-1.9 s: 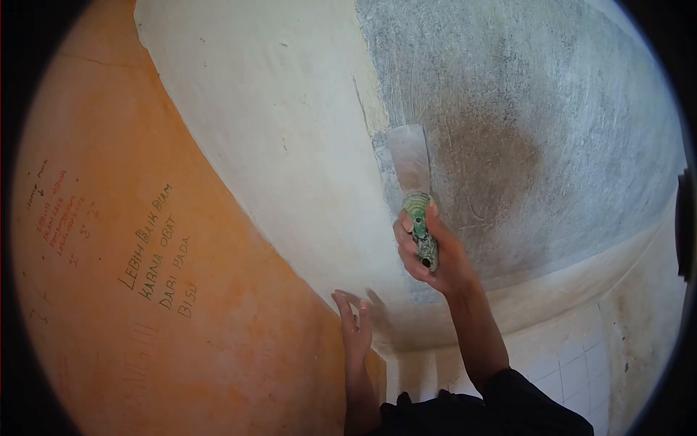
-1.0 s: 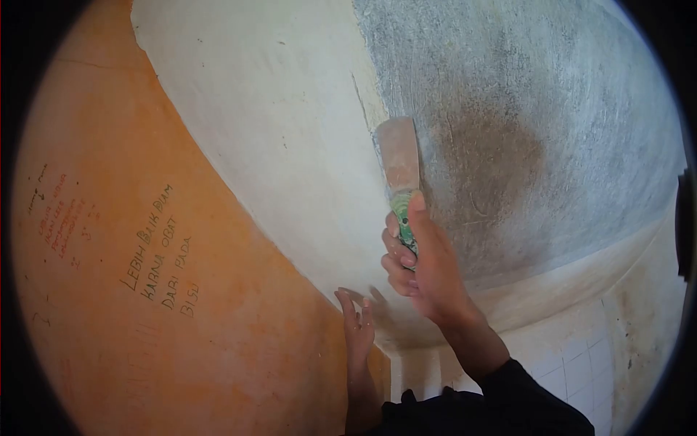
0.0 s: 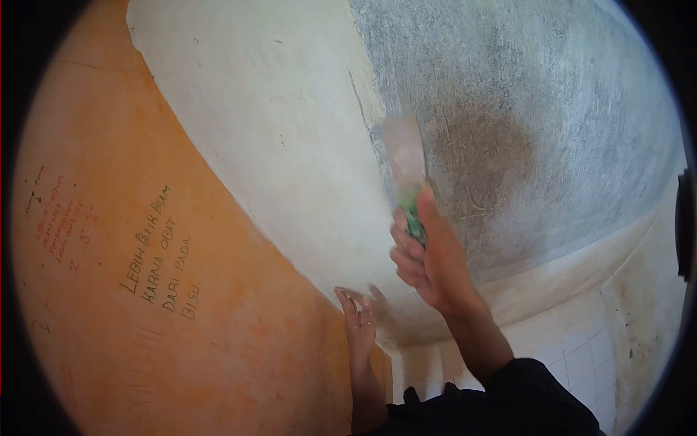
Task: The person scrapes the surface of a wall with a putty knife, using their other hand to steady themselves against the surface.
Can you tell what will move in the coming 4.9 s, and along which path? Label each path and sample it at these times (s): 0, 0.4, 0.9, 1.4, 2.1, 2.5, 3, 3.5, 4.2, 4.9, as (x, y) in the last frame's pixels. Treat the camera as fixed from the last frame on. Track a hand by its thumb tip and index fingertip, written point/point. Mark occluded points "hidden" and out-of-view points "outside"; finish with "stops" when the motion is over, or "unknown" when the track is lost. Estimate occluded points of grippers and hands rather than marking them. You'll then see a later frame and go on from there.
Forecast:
putty knife with green handle: (411, 185) (407, 183) (412, 183) (399, 182) (389, 188) (395, 195) (393, 181) (392, 182) (395, 184) (393, 169)
right hand: (428, 189)/(401, 230) (423, 185)/(396, 227) (427, 182)/(400, 222) (416, 189)/(388, 230) (409, 185)/(380, 230) (409, 188)/(380, 231) (412, 184)/(382, 228) (412, 184)/(382, 227) (413, 184)/(385, 229) (411, 174)/(384, 216)

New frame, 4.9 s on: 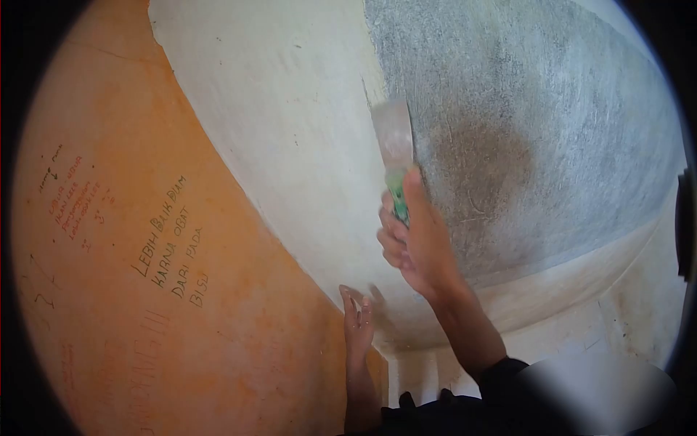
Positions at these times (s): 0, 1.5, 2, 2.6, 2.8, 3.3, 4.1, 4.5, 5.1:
putty knife with green handle: (400, 170) (401, 204) (408, 165) (415, 179) (415, 207) (404, 196) (396, 182) (398, 192) (400, 196)
left hand: (367, 300)/(343, 287) (405, 232)/(390, 206) (415, 195)/(397, 163) (421, 201)/(400, 172) (418, 226)/(401, 200) (413, 221)/(397, 199) (403, 207)/(385, 188) (403, 212)/(384, 186) (404, 217)/(388, 195)

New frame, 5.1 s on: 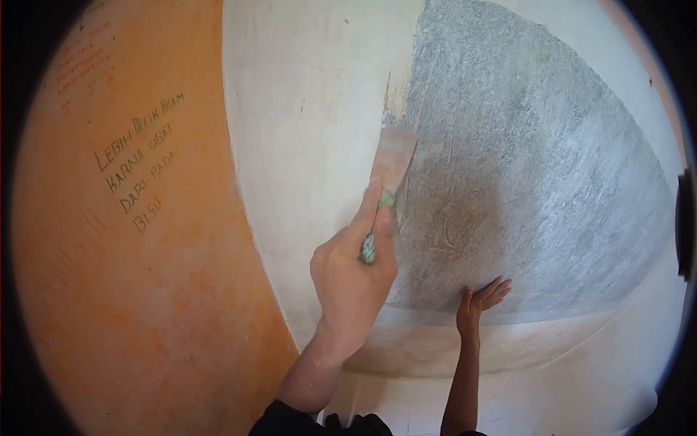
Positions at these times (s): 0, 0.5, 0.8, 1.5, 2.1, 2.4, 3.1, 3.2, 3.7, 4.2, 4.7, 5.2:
putty knife with green handle: (384, 193) (377, 187) (383, 181) (415, 132) (397, 199) (396, 193) (405, 182) (418, 126) (390, 177) (406, 166) (408, 142) (401, 197)
left hand: (382, 214)/(373, 189) (377, 214)/(369, 179) (381, 207)/(374, 174) (410, 158)/(396, 124) (396, 220)/(385, 190) (396, 207)/(383, 175) (403, 195)/(392, 163) (418, 151)/(399, 120) (387, 202)/(375, 178) (405, 189)/(387, 159) (409, 164)/(391, 136) (397, 204)/(386, 172)

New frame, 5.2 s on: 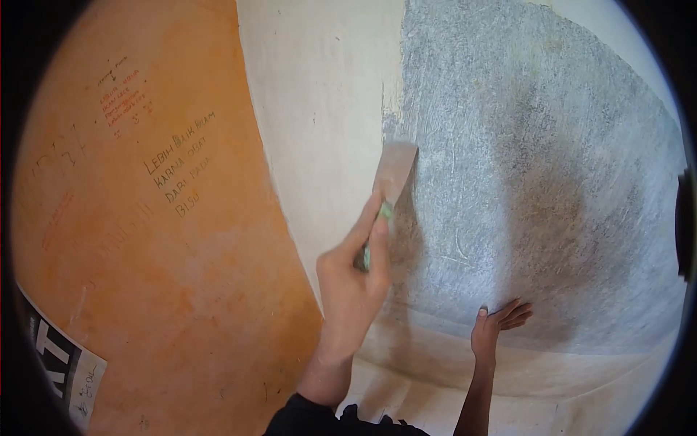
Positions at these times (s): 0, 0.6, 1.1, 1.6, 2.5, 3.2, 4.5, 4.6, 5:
putty knife with green handle: (384, 205) (389, 124) (393, 123) (390, 161) (387, 196) (390, 96) (371, 182) (376, 205) (382, 192)
left hand: (378, 212)/(372, 181) (387, 146)/(376, 117) (390, 148)/(380, 118) (389, 178)/(378, 146) (387, 206)/(379, 180) (392, 112)/(377, 91) (367, 195)/(361, 173) (377, 214)/(366, 190) (383, 206)/(372, 179)

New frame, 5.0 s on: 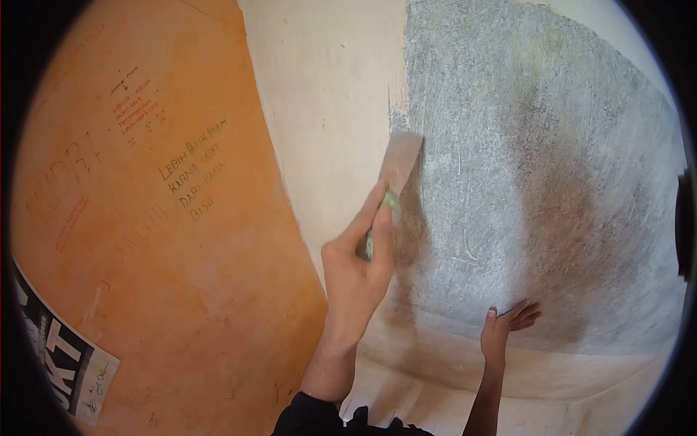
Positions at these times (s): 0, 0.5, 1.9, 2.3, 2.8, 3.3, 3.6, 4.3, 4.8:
putty knife with green handle: (390, 195) (393, 144) (394, 93) (389, 105) (397, 131) (394, 198) (387, 167) (379, 161) (394, 163)
left hand: (390, 209)/(380, 183) (392, 162)/(380, 131) (394, 108)/(379, 95) (386, 136)/(378, 116) (396, 158)/(386, 139) (393, 201)/(383, 176) (384, 183)/(377, 163) (374, 178)/(369, 157) (390, 175)/(382, 151)

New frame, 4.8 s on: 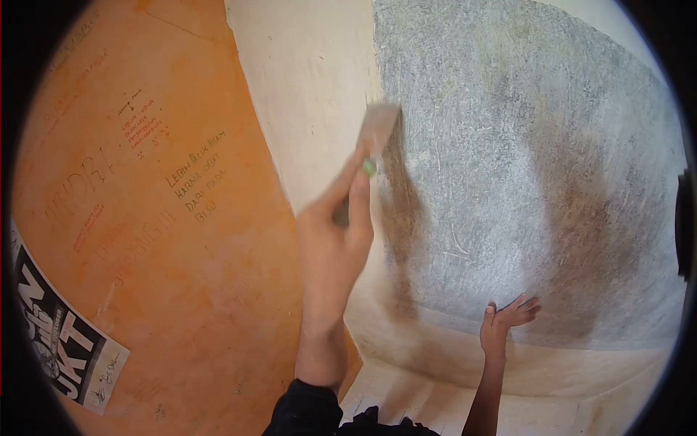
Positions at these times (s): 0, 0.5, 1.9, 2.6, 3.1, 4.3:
putty knife with green handle: (367, 162) (371, 168) (367, 189) (363, 175) (356, 170) (354, 131)
left hand: (362, 173)/(358, 152) (365, 189)/(361, 169) (366, 192)/(361, 172) (359, 177)/(355, 155) (357, 187)/(349, 160) (347, 147)/(354, 130)

